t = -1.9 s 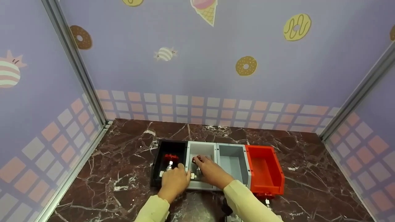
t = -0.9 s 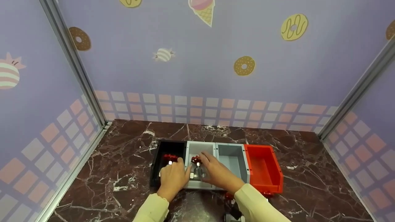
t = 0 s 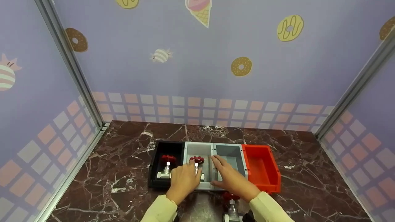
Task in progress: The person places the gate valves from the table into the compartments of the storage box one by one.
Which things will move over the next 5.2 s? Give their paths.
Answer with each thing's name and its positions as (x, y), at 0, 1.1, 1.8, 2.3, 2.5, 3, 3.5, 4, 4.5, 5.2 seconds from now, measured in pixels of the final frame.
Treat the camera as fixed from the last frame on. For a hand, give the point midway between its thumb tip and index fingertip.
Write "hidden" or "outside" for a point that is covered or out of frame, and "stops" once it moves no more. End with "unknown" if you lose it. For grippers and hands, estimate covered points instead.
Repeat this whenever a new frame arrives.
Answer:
left hand: (195, 165) (209, 168) (213, 168) stops
right hand: (209, 166) (220, 174) (225, 184) (226, 194) (227, 198) (228, 205) (227, 206) (225, 203) (226, 206) (229, 206)

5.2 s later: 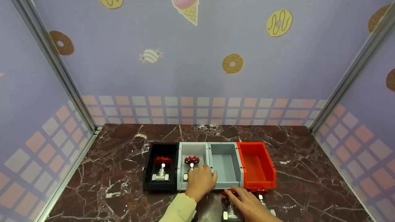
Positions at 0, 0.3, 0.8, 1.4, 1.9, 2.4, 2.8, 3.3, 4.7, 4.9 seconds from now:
metal gate valve with red handwheel: (231, 207) (231, 204) (232, 199) (231, 191) (230, 186) (229, 182) (228, 179) (227, 175) (225, 167) (224, 166)
right hand: (225, 205) (225, 204) (228, 198) (229, 189) (228, 185) (227, 180) (228, 177) (226, 173) (222, 164) (222, 163)

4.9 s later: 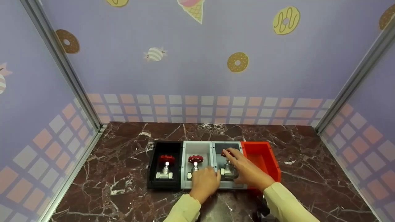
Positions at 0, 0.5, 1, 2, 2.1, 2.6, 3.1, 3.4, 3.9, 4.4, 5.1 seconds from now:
left hand: (213, 171) (213, 171) (213, 171) (213, 170) (213, 170) (213, 170) (213, 170) (213, 171) (213, 171) (215, 168) (224, 168)
right hand: (226, 163) (226, 162) (225, 163) (223, 164) (223, 164) (223, 162) (222, 162) (223, 162) (223, 162) (226, 161) (234, 166)

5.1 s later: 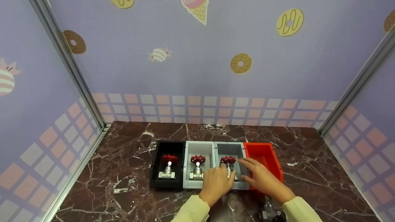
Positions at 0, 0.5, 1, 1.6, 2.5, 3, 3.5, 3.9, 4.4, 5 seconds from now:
left hand: (227, 168) (233, 171) (237, 171) (243, 172) (247, 172) stops
right hand: (237, 166) (245, 169) (250, 173) (257, 180) (259, 195) (262, 202) stops

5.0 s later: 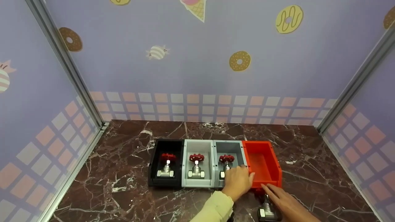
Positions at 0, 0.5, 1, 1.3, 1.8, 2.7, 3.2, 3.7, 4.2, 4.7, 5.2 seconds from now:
metal gate valve with red handwheel: (267, 204) (268, 204) (267, 204) (268, 200) (268, 194) (267, 185) (265, 181) (265, 176) (264, 173) (263, 170) (262, 167)
right hand: (261, 202) (262, 202) (263, 201) (264, 199) (268, 192) (267, 181) (266, 177) (265, 173) (264, 170) (263, 167) (261, 165)

